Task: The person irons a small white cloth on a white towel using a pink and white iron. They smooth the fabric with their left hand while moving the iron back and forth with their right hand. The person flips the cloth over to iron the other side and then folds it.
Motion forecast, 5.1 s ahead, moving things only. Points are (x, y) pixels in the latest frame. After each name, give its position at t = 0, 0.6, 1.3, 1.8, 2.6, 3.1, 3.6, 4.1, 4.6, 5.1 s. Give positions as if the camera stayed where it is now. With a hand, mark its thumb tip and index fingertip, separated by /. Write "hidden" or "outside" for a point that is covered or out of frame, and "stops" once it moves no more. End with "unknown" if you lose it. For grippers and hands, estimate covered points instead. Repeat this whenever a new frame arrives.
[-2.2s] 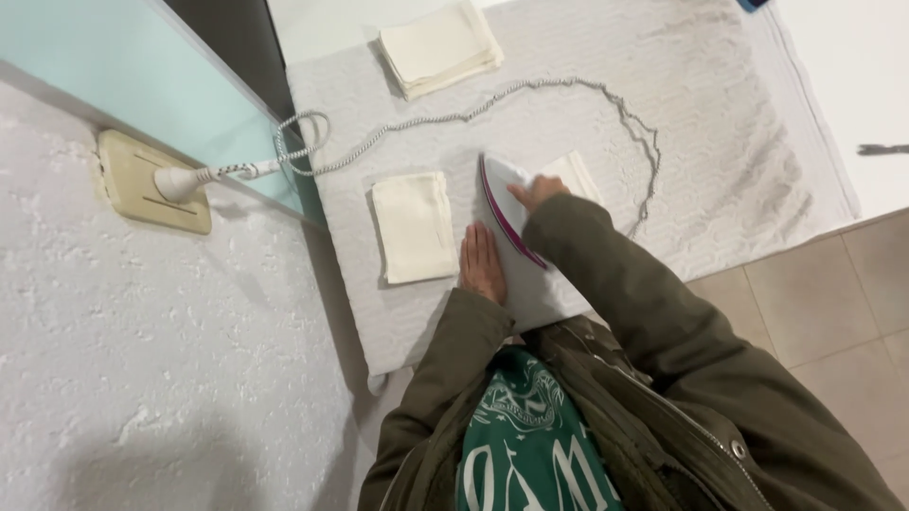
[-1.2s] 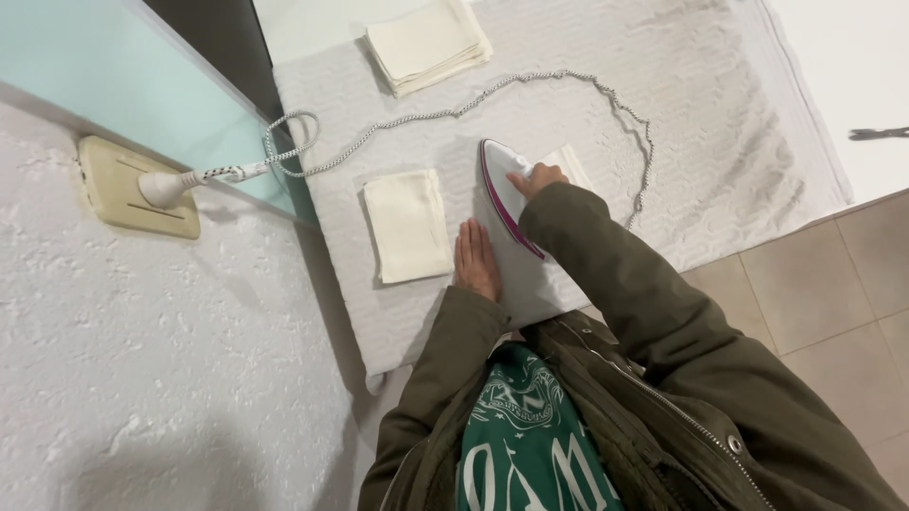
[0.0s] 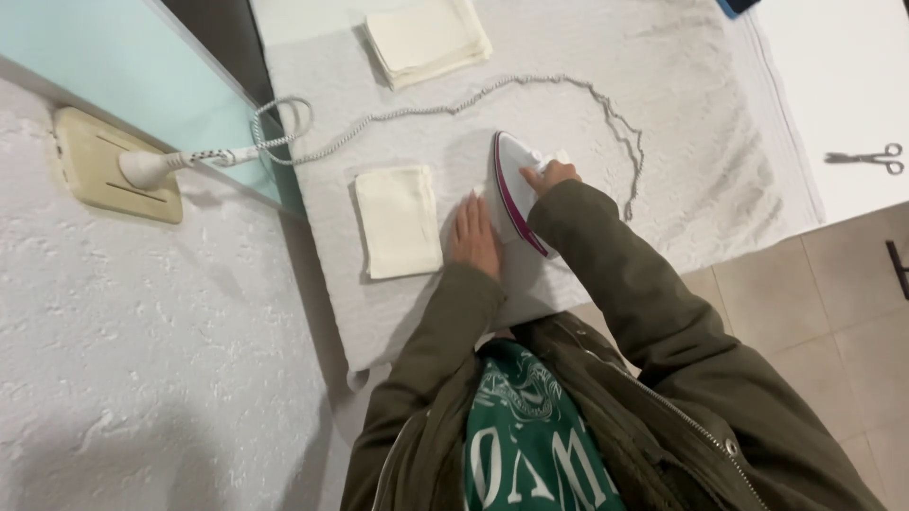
pink and white iron: (525, 190) (539, 183) (550, 192) (556, 191) (560, 187) (561, 180) (557, 180) (564, 167) (570, 166) (572, 160)
left hand: (490, 229)/(479, 197) (506, 216)/(492, 181) (508, 217)/(492, 182) (509, 219)/(493, 184) (506, 218)/(491, 183) (514, 202)/(498, 171) (534, 199)/(525, 165) (531, 198)/(529, 163) (533, 195)/(522, 161) (533, 195)/(521, 162)
right hand: (523, 180)/(550, 192) (536, 171)/(559, 186) (546, 172)/(569, 183) (552, 166)/(575, 181) (558, 161)/(582, 174) (557, 163)/(580, 178) (556, 164)/(577, 174) (565, 153)/(587, 165) (571, 148)/(594, 160) (575, 140)/(596, 150)

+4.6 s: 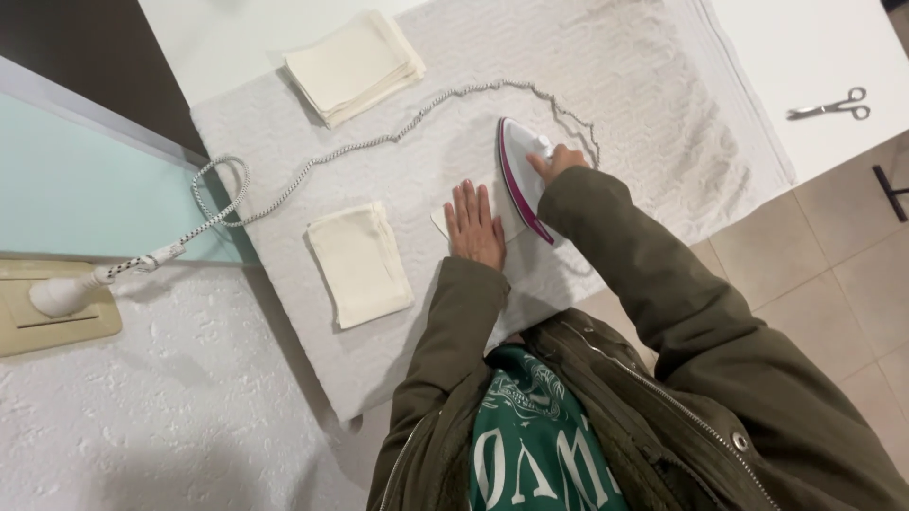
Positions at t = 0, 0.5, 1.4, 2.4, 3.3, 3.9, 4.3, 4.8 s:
pink and white iron: (531, 176) (532, 172) (548, 172) (556, 171) (607, 153) (607, 153) (604, 151) (493, 228)
left hand: (498, 218)/(479, 185) (498, 218)/(479, 186) (498, 220)/(480, 187) (462, 222)/(445, 206) (462, 218)/(448, 212) (471, 251)/(481, 239) (449, 269)/(456, 252) (444, 278)/(440, 255)
right hand: (529, 159)/(556, 165) (531, 152)/(556, 156) (543, 158)/(567, 157) (551, 154)/(576, 155) (501, 193)/(487, 183) (551, 195)/(544, 200) (616, 145)/(632, 136) (492, 225)/(519, 217)

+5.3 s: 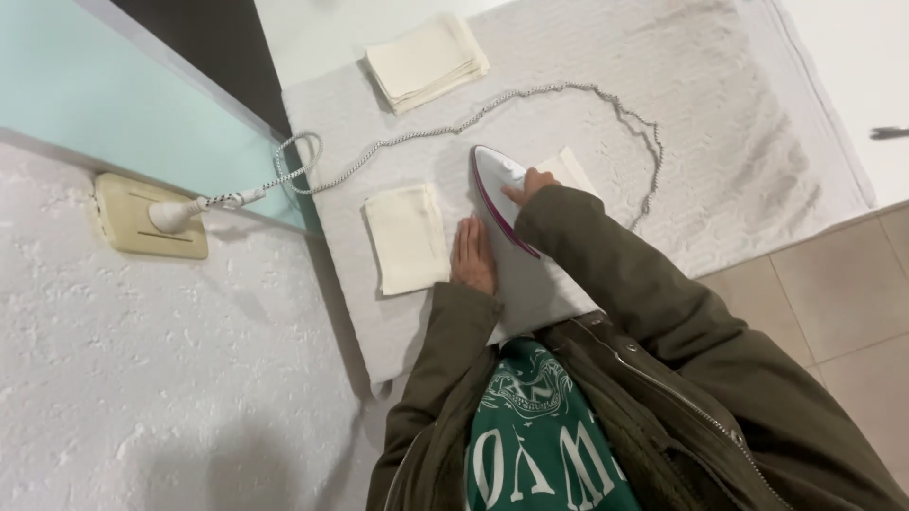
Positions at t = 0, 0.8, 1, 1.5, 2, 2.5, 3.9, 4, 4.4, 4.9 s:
pink and white iron: (508, 197) (512, 206) (508, 199) (515, 207) (510, 192) (517, 205) (523, 193) (520, 191) (530, 194) (531, 189)
right hand: (503, 197)/(533, 192) (504, 197)/(532, 193) (503, 202)/(528, 194) (507, 199)/(530, 199) (518, 224)/(510, 184) (509, 196)/(536, 197) (517, 186)/(547, 186) (516, 179)/(544, 183) (524, 184)/(551, 186) (524, 174)/(551, 181)

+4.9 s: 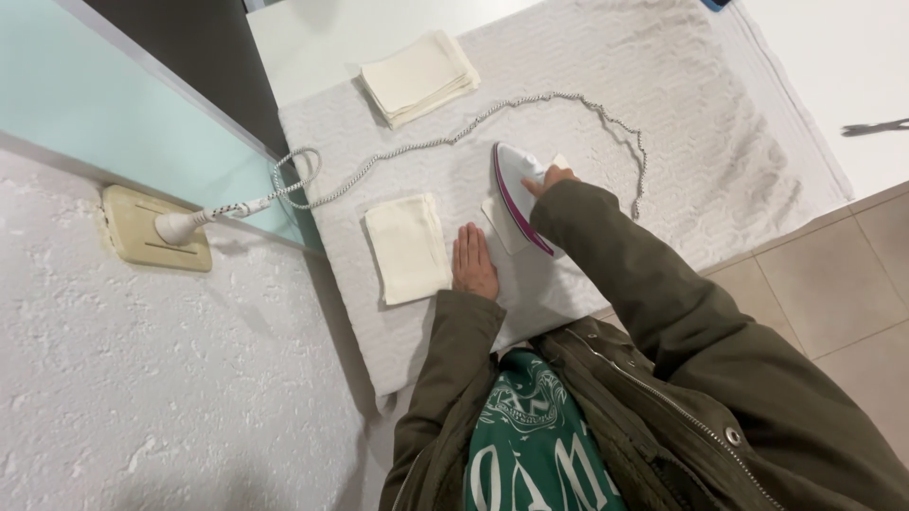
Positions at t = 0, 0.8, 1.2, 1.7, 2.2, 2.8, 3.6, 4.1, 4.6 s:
pink and white iron: (527, 196) (538, 199) (539, 184) (546, 184) (555, 185) (571, 172) (625, 142) (655, 144) (655, 144)
small white cloth: (504, 217) (504, 217) (504, 217) (504, 217) (504, 217) (504, 217) (504, 217) (525, 204) (468, 88)
left hand: (485, 260)/(478, 228) (516, 225)/(497, 196) (514, 222)/(494, 192) (514, 221)/(495, 191) (514, 224)/(494, 194) (516, 224)/(497, 193) (515, 206)/(496, 186) (506, 186)/(495, 174) (423, 64)/(424, 63)
right hand: (520, 182)/(546, 187) (531, 187)/(559, 188) (535, 176)/(561, 182) (540, 176)/(570, 176) (552, 169)/(578, 175) (566, 158)/(593, 167) (619, 132)/(653, 123) (567, 165)/(558, 154) (502, 30)/(508, 31)

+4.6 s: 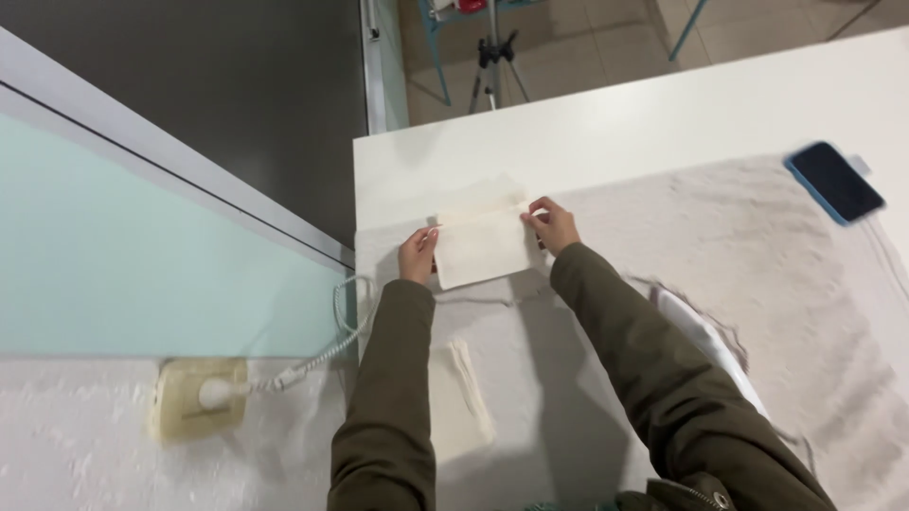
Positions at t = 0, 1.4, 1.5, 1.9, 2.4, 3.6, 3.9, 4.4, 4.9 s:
pink and white iron: (704, 351) (704, 351) (704, 351) (704, 351) (704, 351) (704, 351) (704, 351) (643, 382) (612, 381)
small white cloth: (484, 246) (442, 242) stops
small white cloth: (453, 403) (453, 403) (453, 403) (408, 437) outside outside outside (543, 414) (529, 426)
left hand: (436, 231)/(439, 227) (399, 380)/(401, 361) (400, 377)/(405, 365) (391, 379)/(390, 373) outside outside (477, 506)/(476, 487) (496, 412)/(463, 388) (502, 429)/(486, 399)
right hand: (521, 214)/(527, 213) (608, 491)/(609, 474) (609, 499)/(612, 483) outside/(646, 503) outside outside (589, 492)/(590, 475) (622, 386)/(634, 351) (604, 382)/(627, 373)

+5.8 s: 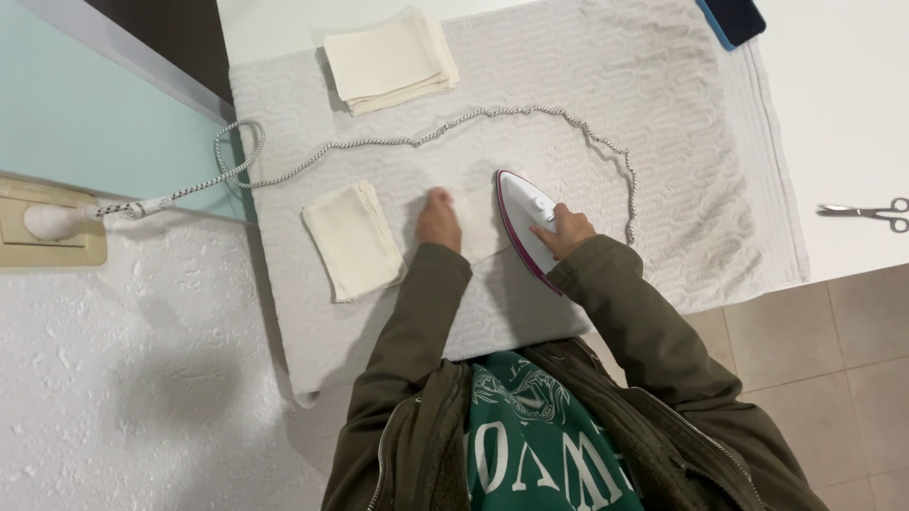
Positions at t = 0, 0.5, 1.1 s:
pink and white iron: (534, 229) (475, 276) (461, 270)
left hand: (444, 204)/(446, 196) (436, 325)/(419, 281) (429, 333)/(427, 303)
right hand: (531, 227)/(553, 221) (468, 281)/(497, 273) (450, 276)/(481, 272)

